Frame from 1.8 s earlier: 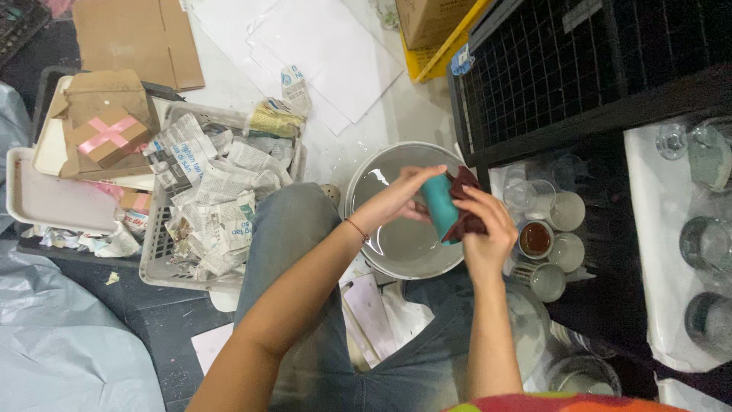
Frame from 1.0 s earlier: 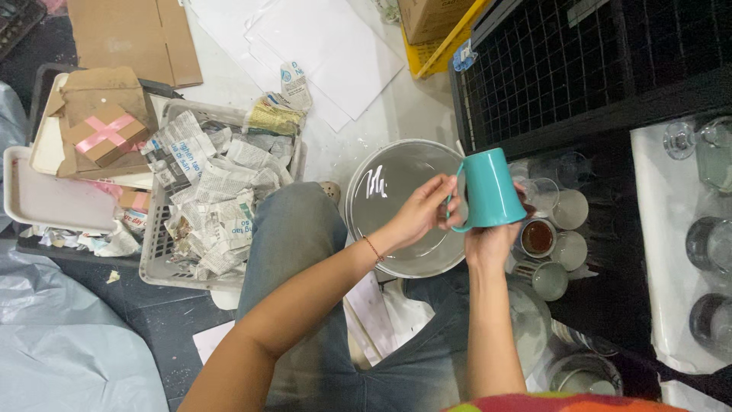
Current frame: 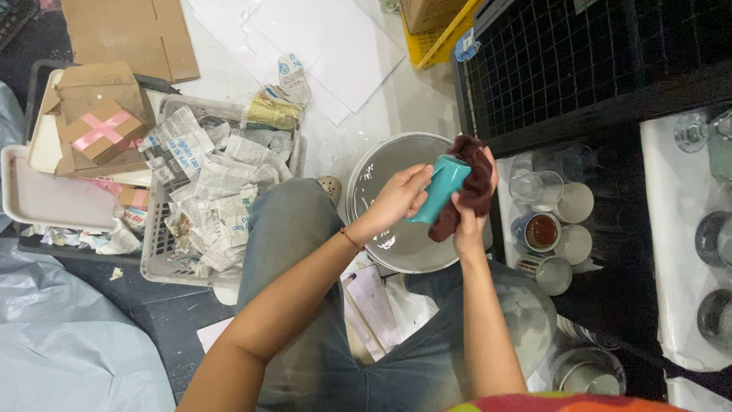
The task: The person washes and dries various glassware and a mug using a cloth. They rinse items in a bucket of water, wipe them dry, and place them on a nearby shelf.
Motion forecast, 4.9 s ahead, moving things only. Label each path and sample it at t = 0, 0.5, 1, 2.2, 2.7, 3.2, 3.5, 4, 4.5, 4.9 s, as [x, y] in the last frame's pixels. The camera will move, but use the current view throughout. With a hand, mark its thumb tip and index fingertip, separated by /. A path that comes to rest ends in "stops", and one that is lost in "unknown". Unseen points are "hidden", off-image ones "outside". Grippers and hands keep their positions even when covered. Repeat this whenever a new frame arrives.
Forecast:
teal plastic mug: [440, 190] [459, 206] [436, 158] [440, 159] [469, 173] [484, 158] [478, 154] [445, 171] [442, 186] [430, 167]
maroon cloth: [470, 185] [499, 192] [431, 199] [437, 211] [447, 227] [486, 200] [485, 198] [486, 204] [473, 207] [462, 212]
left hand: [430, 166]/[428, 187] [442, 172]/[437, 193] [423, 158]/[419, 170] [429, 174]/[430, 156] [444, 177]/[452, 165] [448, 189]/[448, 191] [451, 192]/[433, 159] [450, 201]/[447, 156] [443, 182]/[457, 171] [433, 162]/[440, 150]
right hand: [448, 195]/[479, 154] [507, 173]/[480, 174] [416, 204]/[431, 175] [432, 212]/[466, 193] [467, 190]/[469, 180] [477, 179]/[492, 176] [477, 176]/[488, 169] [475, 201]/[485, 181] [479, 196]/[484, 188] [468, 205]/[489, 187]

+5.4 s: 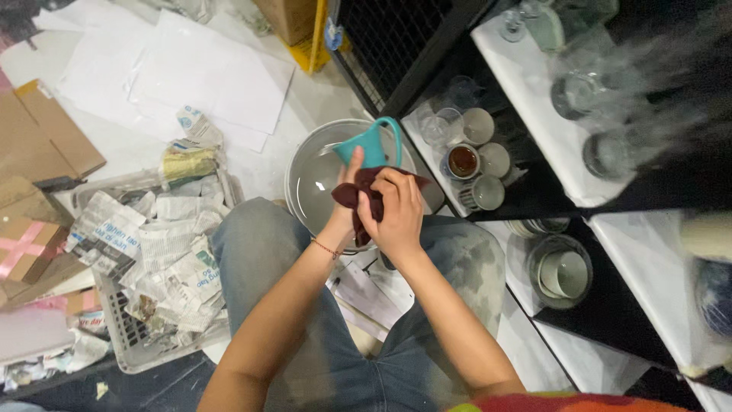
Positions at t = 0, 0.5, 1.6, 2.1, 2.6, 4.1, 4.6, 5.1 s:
teal plastic mug: [366, 150] [469, 103] [561, 39] [567, 34] [542, 49] stops
maroon cloth: [366, 195] [447, 227] [446, 220] [448, 211] [380, 177] [366, 197] [349, 174] hidden
left hand: [357, 155]/[372, 160] [482, 137]/[450, 87] [557, 82]/[545, 20] [546, 89]/[534, 26] [358, 174]/[361, 156] [334, 138]/[382, 156] [358, 189]/[370, 188] [375, 200]/[366, 199]
right hand: [364, 199]/[379, 188] [458, 204]/[478, 189] [459, 199]/[465, 193] [482, 193]/[468, 190] [435, 139]/[420, 143] [376, 198]/[350, 181] [386, 186]/[367, 160] [369, 178]/[368, 172]

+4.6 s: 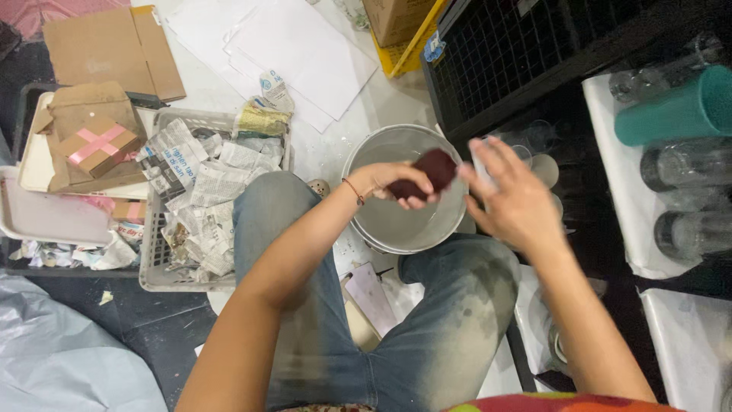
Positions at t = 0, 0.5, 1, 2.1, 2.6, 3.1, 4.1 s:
maroon cloth: [426, 175] hidden hidden [412, 170] [438, 186] [480, 210] outside
left hand: [431, 192]/[439, 195] [432, 207]/[422, 203] [413, 167]/[417, 148] [406, 175]/[402, 171] [401, 160]/[399, 161] [467, 211]/[474, 190] [683, 368]/[700, 346]
right hand: [465, 199]/[460, 168] [435, 184]/[436, 178] [414, 177]/[421, 160] [415, 172]/[416, 167] [405, 173]/[408, 171] [468, 223]/[485, 206] outside

